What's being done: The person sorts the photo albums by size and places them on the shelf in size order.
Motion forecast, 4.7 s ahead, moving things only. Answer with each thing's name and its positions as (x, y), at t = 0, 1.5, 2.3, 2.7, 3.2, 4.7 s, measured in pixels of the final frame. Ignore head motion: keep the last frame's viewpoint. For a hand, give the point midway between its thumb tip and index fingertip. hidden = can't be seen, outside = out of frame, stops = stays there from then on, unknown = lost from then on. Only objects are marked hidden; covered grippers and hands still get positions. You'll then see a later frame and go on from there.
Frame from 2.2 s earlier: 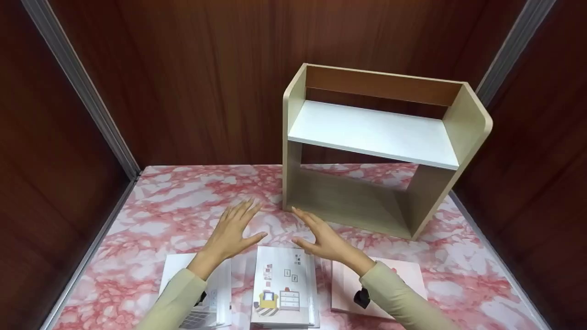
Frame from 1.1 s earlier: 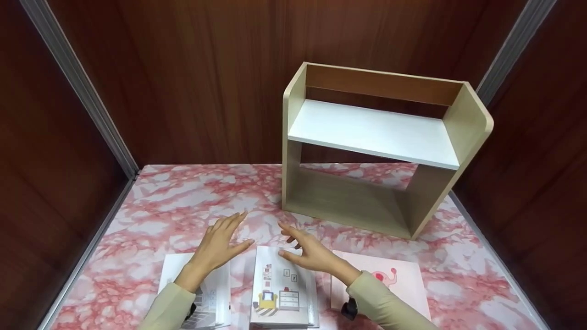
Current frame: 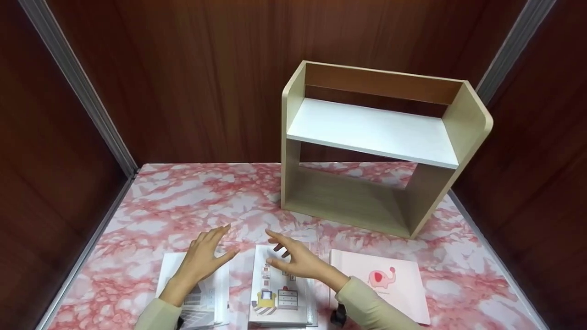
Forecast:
left hand: (239, 235) (213, 245) (199, 249) (191, 254) (180, 261) (178, 287)
right hand: (271, 242) (256, 251) (243, 261) (238, 268) (233, 273) (223, 283)

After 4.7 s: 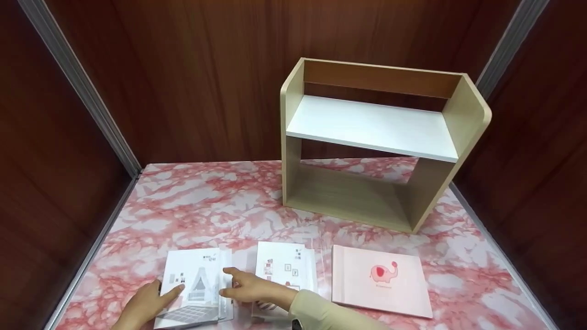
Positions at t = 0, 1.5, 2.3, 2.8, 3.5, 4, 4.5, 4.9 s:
white photo album with canopy illustration: (194, 287) (195, 285) (193, 286) (194, 284) (195, 282) (195, 271) (199, 267) (202, 265)
left hand: (182, 284) (182, 279) (187, 279) (181, 280) (179, 282) (177, 278) (183, 273) (184, 270)

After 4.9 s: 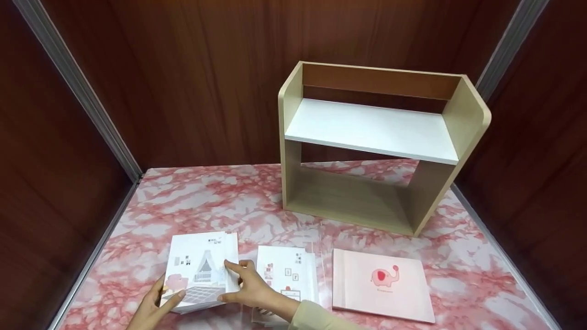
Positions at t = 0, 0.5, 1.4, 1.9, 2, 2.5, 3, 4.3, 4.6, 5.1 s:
white photo album with canopy illustration: (201, 270) (203, 268) (211, 264) (213, 261) (214, 261) (218, 258) (222, 254) (232, 249) (233, 248) (238, 249)
left hand: (184, 275) (184, 272) (189, 272) (192, 270) (193, 269) (197, 266) (201, 262) (210, 257) (212, 257) (217, 258)
right hand: (226, 276) (228, 274) (236, 271) (239, 268) (240, 268) (243, 264) (248, 261) (258, 257) (259, 257) (263, 258)

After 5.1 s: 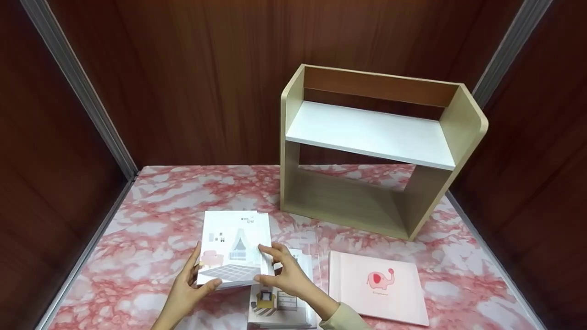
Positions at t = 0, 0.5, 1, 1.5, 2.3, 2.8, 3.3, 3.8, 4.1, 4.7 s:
white photo album with canopy illustration: (236, 248) (237, 249) (242, 248) (246, 247) (251, 244) (254, 244) (257, 243) (258, 243) stops
left hand: (214, 257) (217, 258) (221, 256) (226, 255) (231, 253) (233, 251) (236, 251) (238, 252) (240, 250) (242, 249)
right hand: (261, 258) (264, 258) (267, 258) (272, 257) (276, 256) (279, 256) (282, 255) (284, 255) stops

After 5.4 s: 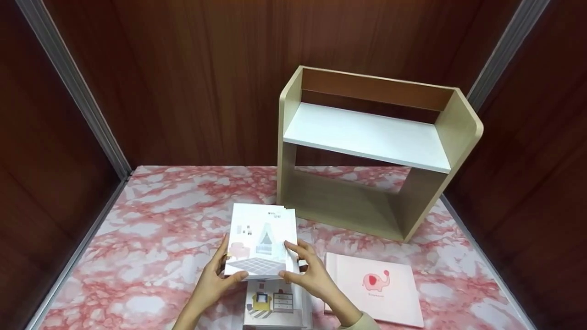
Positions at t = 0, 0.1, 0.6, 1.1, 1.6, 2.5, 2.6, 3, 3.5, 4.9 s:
white photo album with canopy illustration: (262, 240) (262, 240) (264, 239) (266, 239) (269, 238) (274, 234) (275, 233) (276, 232) (278, 231) (285, 227)
left hand: (242, 249) (242, 249) (243, 247) (245, 246) (248, 245) (253, 242) (254, 242) (255, 241) (256, 240) (263, 237)
right hand: (286, 254) (287, 254) (290, 253) (291, 253) (293, 251) (299, 250) (299, 249) (301, 248) (302, 247) (309, 243)

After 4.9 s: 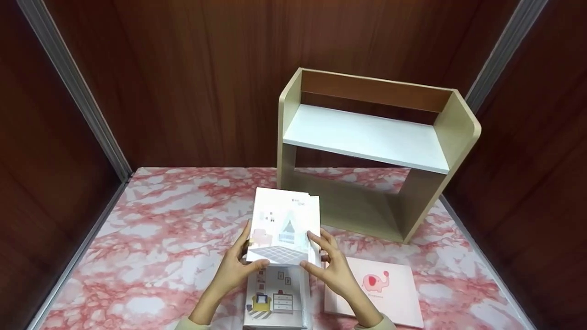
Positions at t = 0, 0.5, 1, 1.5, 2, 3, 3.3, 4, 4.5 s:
white photo album with canopy illustration: (285, 227) (286, 226) (288, 223) (291, 222) (293, 220) (298, 216) (298, 215) (301, 213) (303, 211)
left hand: (263, 238) (264, 236) (266, 235) (268, 233) (270, 231) (275, 229) (275, 228) (277, 226) (279, 223)
right hand: (308, 244) (310, 243) (313, 242) (315, 240) (317, 238) (322, 237) (322, 237) (326, 235) (327, 234)

